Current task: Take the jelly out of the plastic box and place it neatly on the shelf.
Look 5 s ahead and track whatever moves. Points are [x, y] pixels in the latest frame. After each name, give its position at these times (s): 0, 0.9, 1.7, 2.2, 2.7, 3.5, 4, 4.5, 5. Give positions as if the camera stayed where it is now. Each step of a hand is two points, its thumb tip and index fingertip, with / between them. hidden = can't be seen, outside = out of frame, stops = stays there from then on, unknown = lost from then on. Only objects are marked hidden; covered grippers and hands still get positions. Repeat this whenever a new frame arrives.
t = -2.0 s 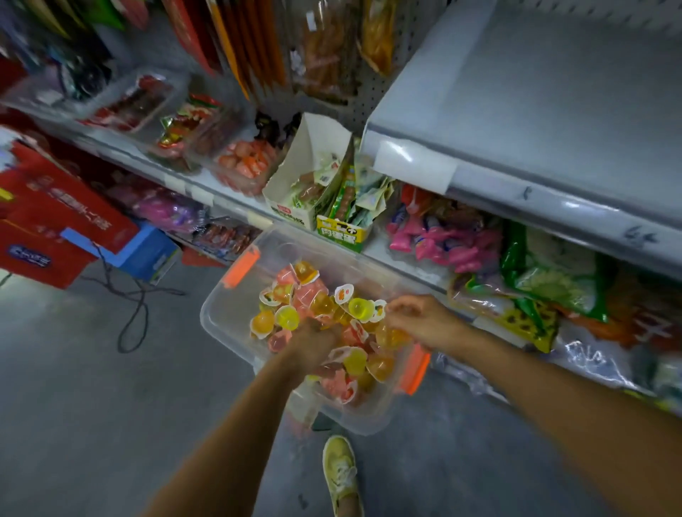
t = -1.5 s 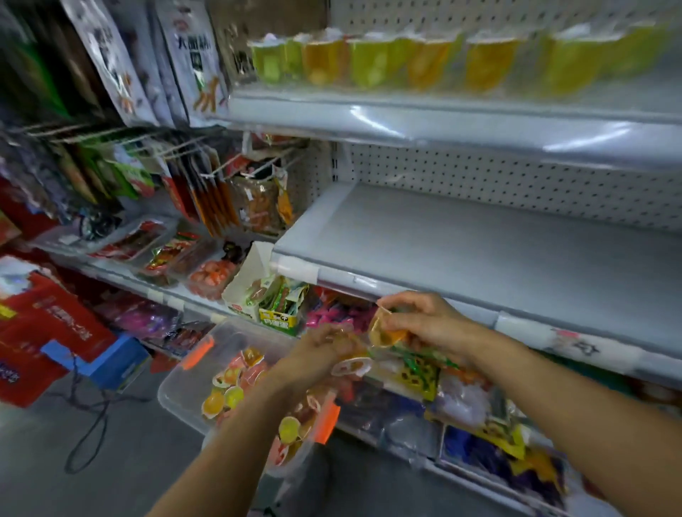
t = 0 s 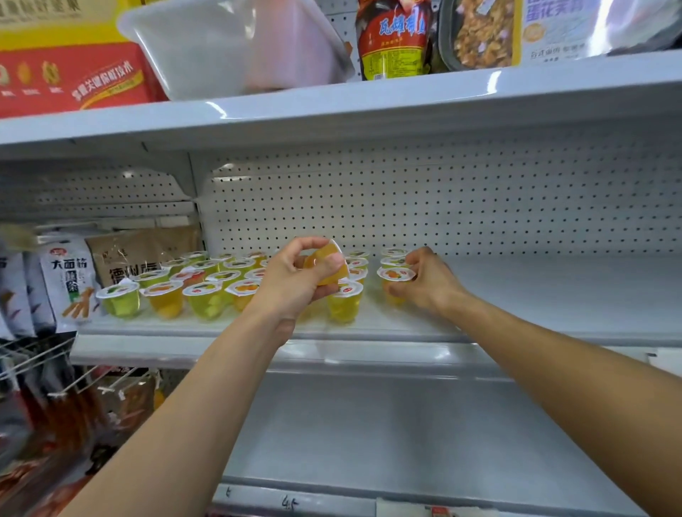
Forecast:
orange jelly cup: [329, 262] [381, 254] [397, 299] stops
left hand: [342, 256]/[333, 243] [388, 265]/[377, 243] [340, 292]/[332, 282] [340, 299]/[333, 283] [256, 471]/[246, 420] outside outside outside outside
right hand: [385, 287]/[406, 261] [378, 251]/[381, 253] [387, 304]/[391, 283] [390, 299]/[399, 269] [347, 450]/[336, 407] outside outside outside outside

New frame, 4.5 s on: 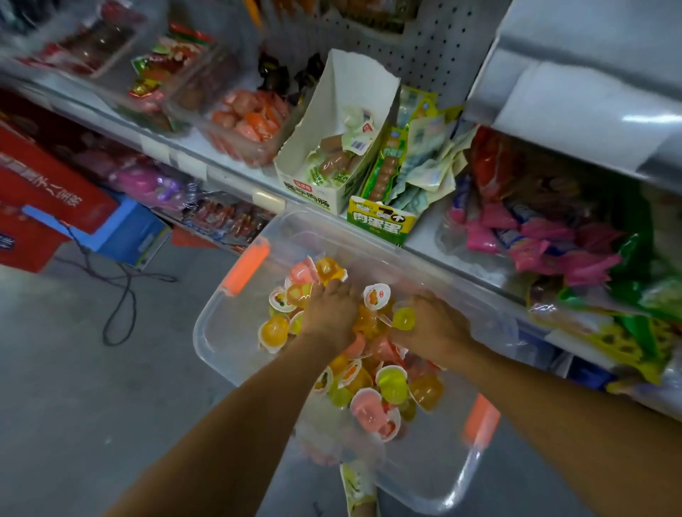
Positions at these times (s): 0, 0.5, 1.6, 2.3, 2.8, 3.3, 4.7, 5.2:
green jelly cup: [404, 319] outside hidden hidden hidden hidden hidden hidden
left hand: [353, 326]/[358, 287] [646, 430]/[573, 395] unknown
right hand: [381, 333]/[395, 320] outside unknown

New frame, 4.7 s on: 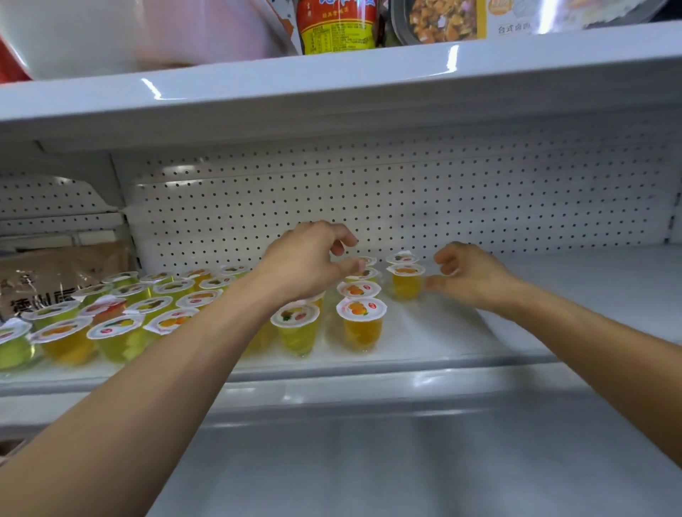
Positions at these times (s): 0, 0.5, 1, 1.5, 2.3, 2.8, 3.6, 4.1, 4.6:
pink jelly cup with red lid: hidden hidden hidden hidden hidden outside outside hidden [490, 423]
orange jelly cup: hidden hidden hidden hidden hidden outside outside outside [330, 388]
left hand: [365, 260]/[356, 241] [315, 376]/[304, 327] outside outside outside outside outside outside [367, 384]/[349, 368]
right hand: [415, 280]/[434, 257] [428, 353]/[418, 312] outside outside outside outside outside outside [424, 363]/[436, 338]

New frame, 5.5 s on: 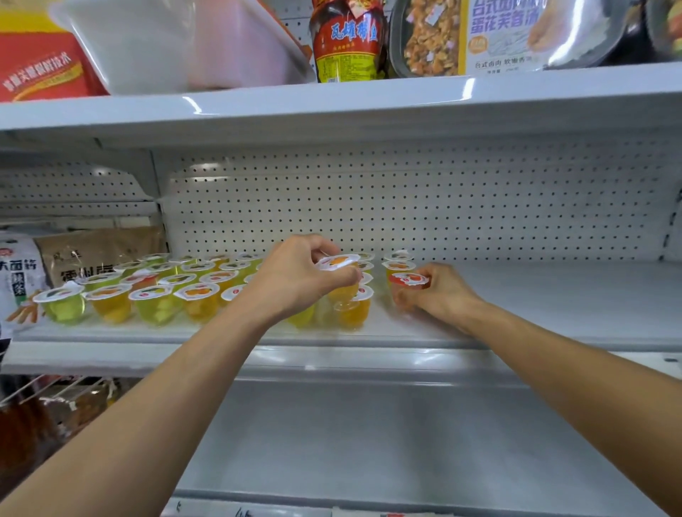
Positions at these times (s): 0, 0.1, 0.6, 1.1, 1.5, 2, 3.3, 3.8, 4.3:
orange jelly cup: [340, 274] [344, 272] [393, 264] [419, 297] [409, 305] stops
left hand: [363, 272]/[344, 254] [367, 272]/[348, 253] [423, 266]/[397, 243] [405, 278]/[383, 258] [378, 289]/[361, 272] [381, 309]/[366, 285] outside outside outside
right hand: [400, 300]/[404, 301] [400, 299]/[405, 302] [405, 300]/[404, 267] [408, 318]/[415, 297] [400, 328]/[399, 306] [426, 324]/[438, 288] outside outside outside

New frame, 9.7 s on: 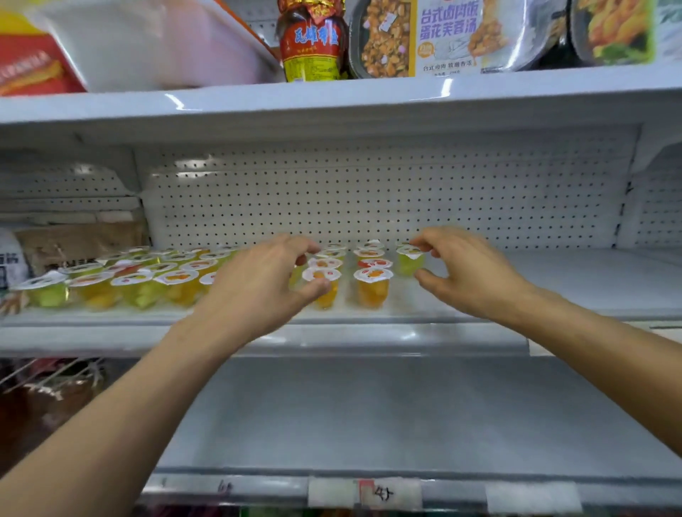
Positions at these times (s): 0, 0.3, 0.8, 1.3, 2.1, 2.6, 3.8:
left hand: [331, 279]/[324, 245] [262, 402]/[253, 353] outside outside outside outside outside/[218, 505]
right hand: [415, 270]/[411, 243] [344, 360]/[330, 329] outside outside outside outside outside

